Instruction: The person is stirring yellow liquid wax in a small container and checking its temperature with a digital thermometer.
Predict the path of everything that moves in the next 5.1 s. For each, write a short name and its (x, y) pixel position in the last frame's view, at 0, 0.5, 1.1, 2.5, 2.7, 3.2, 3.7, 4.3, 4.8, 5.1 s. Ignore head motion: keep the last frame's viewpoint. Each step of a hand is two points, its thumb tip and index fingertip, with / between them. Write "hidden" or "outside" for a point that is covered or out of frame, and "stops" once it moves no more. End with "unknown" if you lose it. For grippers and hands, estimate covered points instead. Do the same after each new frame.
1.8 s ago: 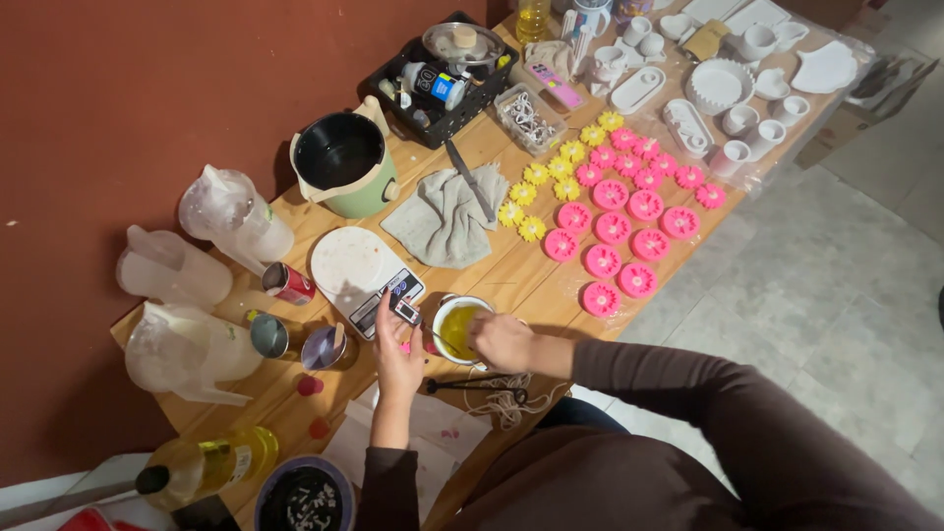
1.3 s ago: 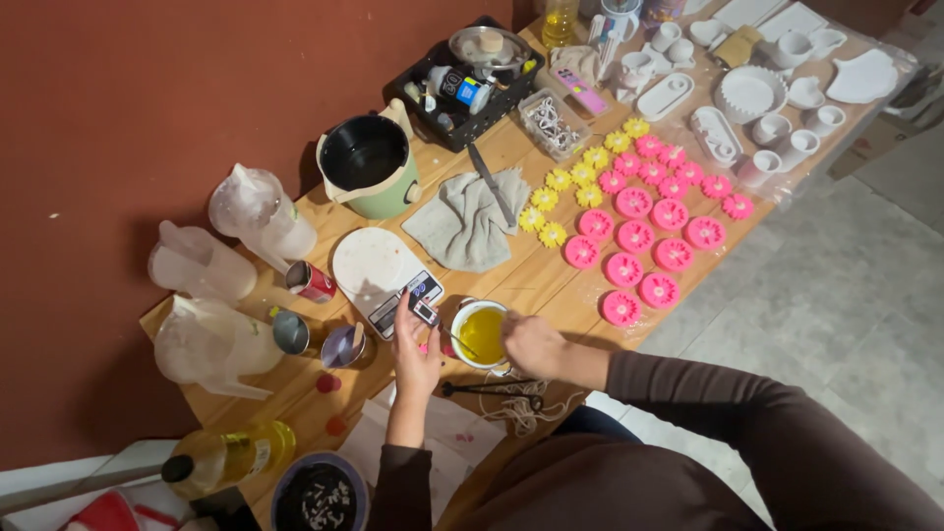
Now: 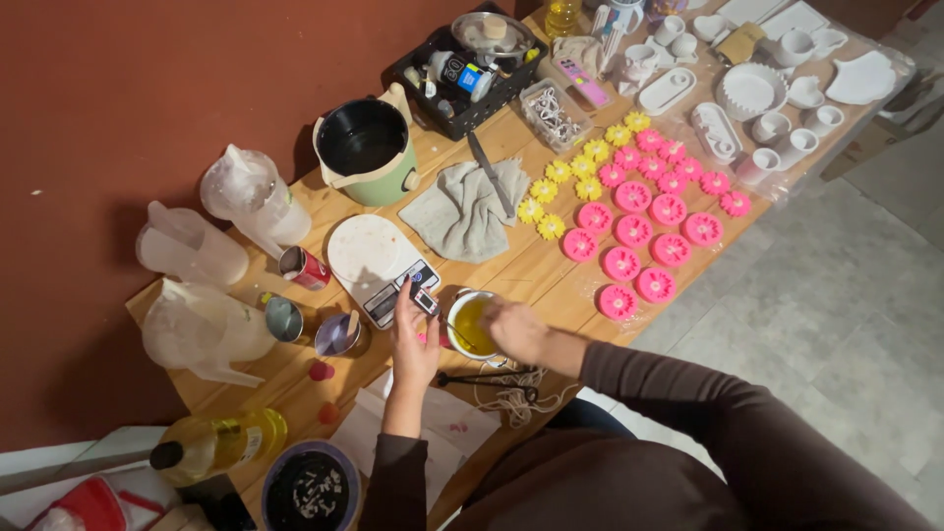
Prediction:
small stirring stick: (482, 317) (489, 326) (480, 313) (501, 310) (480, 326) (500, 322) (491, 309) (493, 328) (497, 308) (502, 317)
right hand: (500, 339)/(492, 331) (505, 345)/(499, 342) (499, 337)/(488, 329) (509, 332)/(507, 326) (498, 348)/(490, 341) (510, 343)/(508, 338) (504, 334)/(498, 327) (504, 347)/(504, 342) (507, 335)/(506, 328) (510, 342)/(510, 338)

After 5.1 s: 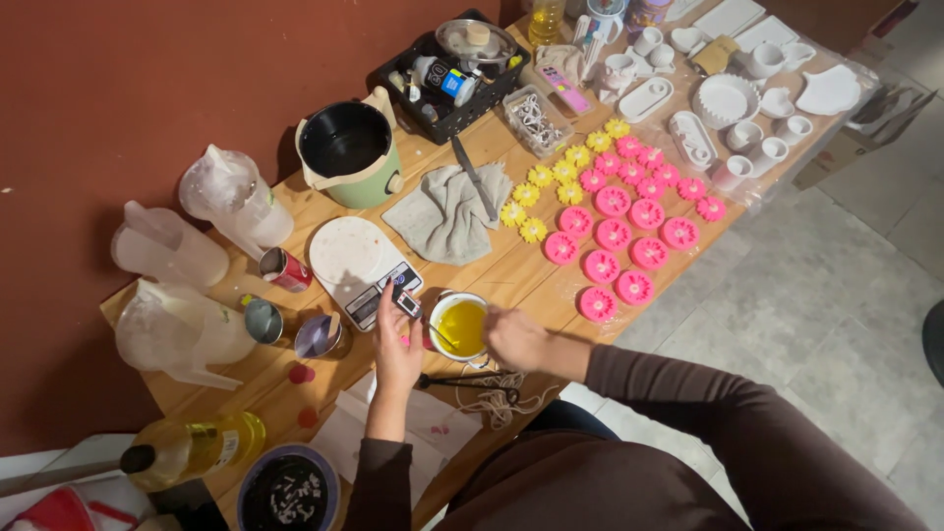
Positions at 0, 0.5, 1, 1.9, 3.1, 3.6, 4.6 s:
small stirring stick: (484, 322) (469, 313) (459, 318) (477, 312) (454, 324) (473, 314) (471, 321)
right hand: (492, 346)/(493, 342) (483, 336)/(481, 331) (476, 338)/(468, 329) (495, 338)/(491, 331) (472, 337)/(460, 330) (486, 331)/(483, 325) (483, 342)/(481, 336)

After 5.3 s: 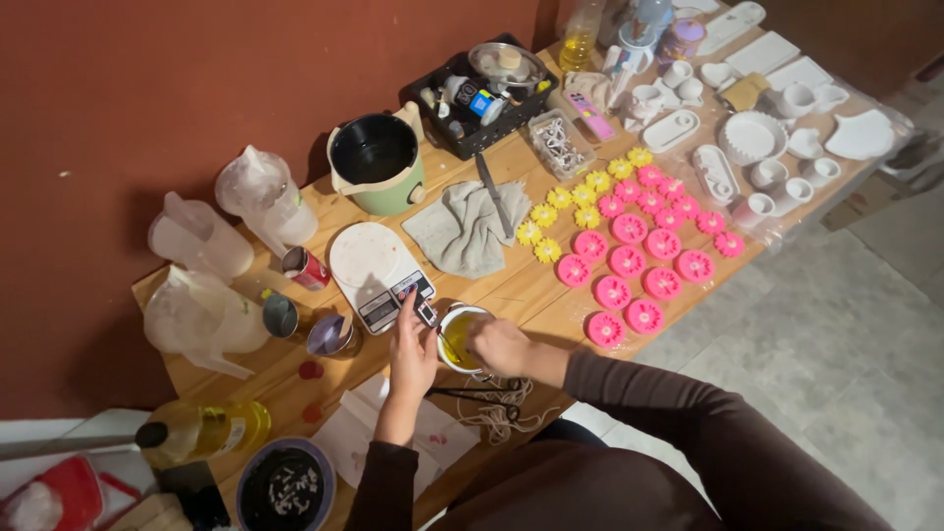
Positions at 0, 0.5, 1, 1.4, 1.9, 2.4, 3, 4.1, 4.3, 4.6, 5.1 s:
digital probe thermometer: (426, 313) (424, 318) (427, 318) (426, 317) (420, 308) (420, 312) (418, 315) (413, 350) (413, 350) (413, 345) (425, 340)
small stirring stick: (466, 341) (478, 339) (490, 327) (487, 328) (467, 346) (485, 333) (480, 341) (464, 331) (454, 336) (471, 339) (470, 339)
left hand: (434, 330)/(411, 291) (433, 332)/(407, 298) (435, 333)/(411, 298) (435, 332)/(410, 295) (428, 325)/(404, 284) (428, 329)/(403, 285) (428, 329)/(402, 289) (426, 362)/(392, 337) (424, 362)/(391, 337) (428, 360)/(393, 332) (441, 355)/(405, 325)
right hand: (480, 355)/(476, 349) (486, 354)/(488, 350) (502, 341)/(505, 337) (498, 349)/(496, 342) (476, 355)/(474, 352) (493, 346)/(495, 342) (488, 354)/(489, 351) (467, 327)/(464, 324) (464, 336)/(459, 330) (474, 339)/(474, 335) (474, 338)/(477, 338)

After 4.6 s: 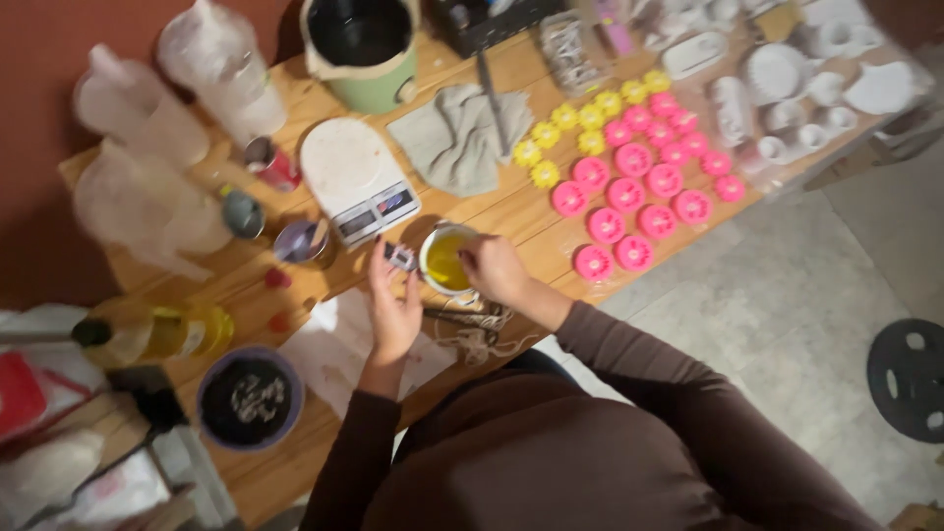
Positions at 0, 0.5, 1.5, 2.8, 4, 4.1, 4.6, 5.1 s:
digital probe thermometer: (400, 257) (413, 252) (407, 241) (411, 237) stops
left hand: (414, 274)/(379, 240) (428, 270)/(393, 234) (418, 260)/(382, 220) (418, 253)/(396, 207) stops
right hand: (464, 257)/(463, 253) (462, 256)/(465, 256) (467, 255)/(467, 247) (478, 281)/(481, 278) (472, 265)/(471, 261) (472, 279)/(469, 276) (478, 268)/(479, 264) (476, 268)/(477, 265)

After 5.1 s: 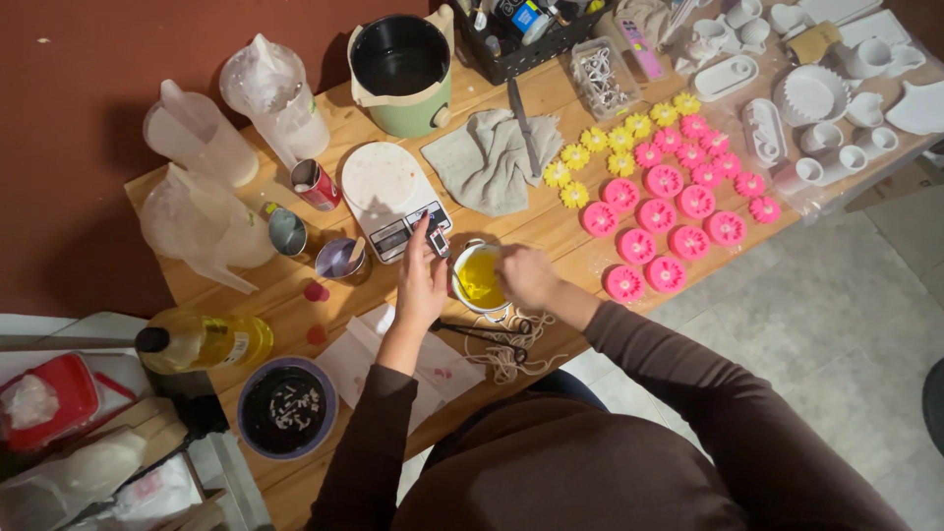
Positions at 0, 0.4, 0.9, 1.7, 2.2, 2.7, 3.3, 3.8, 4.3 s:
small stirring stick: (494, 267) (489, 272) (480, 269) (488, 259) (495, 257) (475, 280) (485, 263) (489, 280) (499, 263)

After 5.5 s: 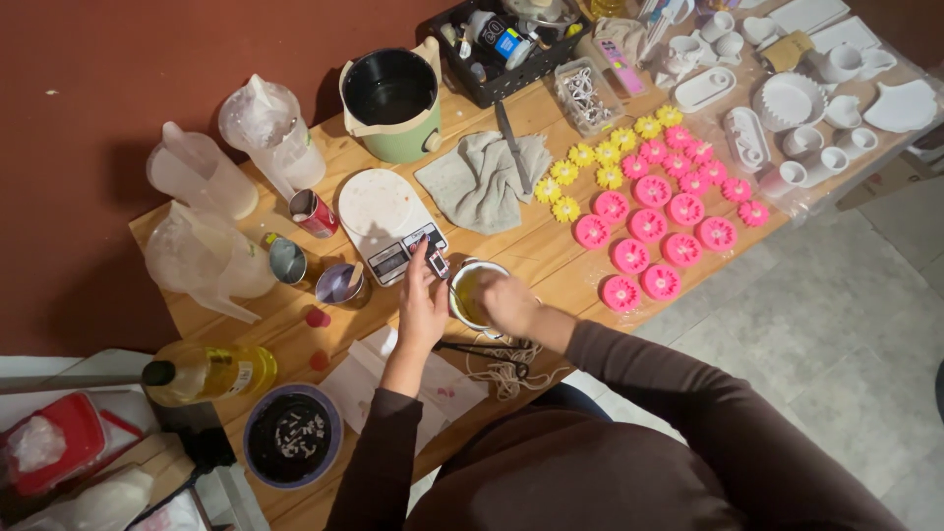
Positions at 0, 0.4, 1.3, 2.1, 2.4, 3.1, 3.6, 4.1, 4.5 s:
digital probe thermometer: (437, 264) (437, 265) (441, 263) (449, 263) stops
small stirring stick: (478, 292) (482, 299) (493, 287) (500, 275) (494, 279) (492, 295) (496, 282) (491, 284) (494, 273)
right hand: (489, 310)/(484, 300) (491, 310)/(491, 302) (497, 305)/(498, 298) (510, 285)/(502, 277) (503, 290)/(499, 282) (506, 306)/(496, 299) (508, 290)/(500, 283) (491, 298)/(491, 292) (505, 286)/(501, 282)

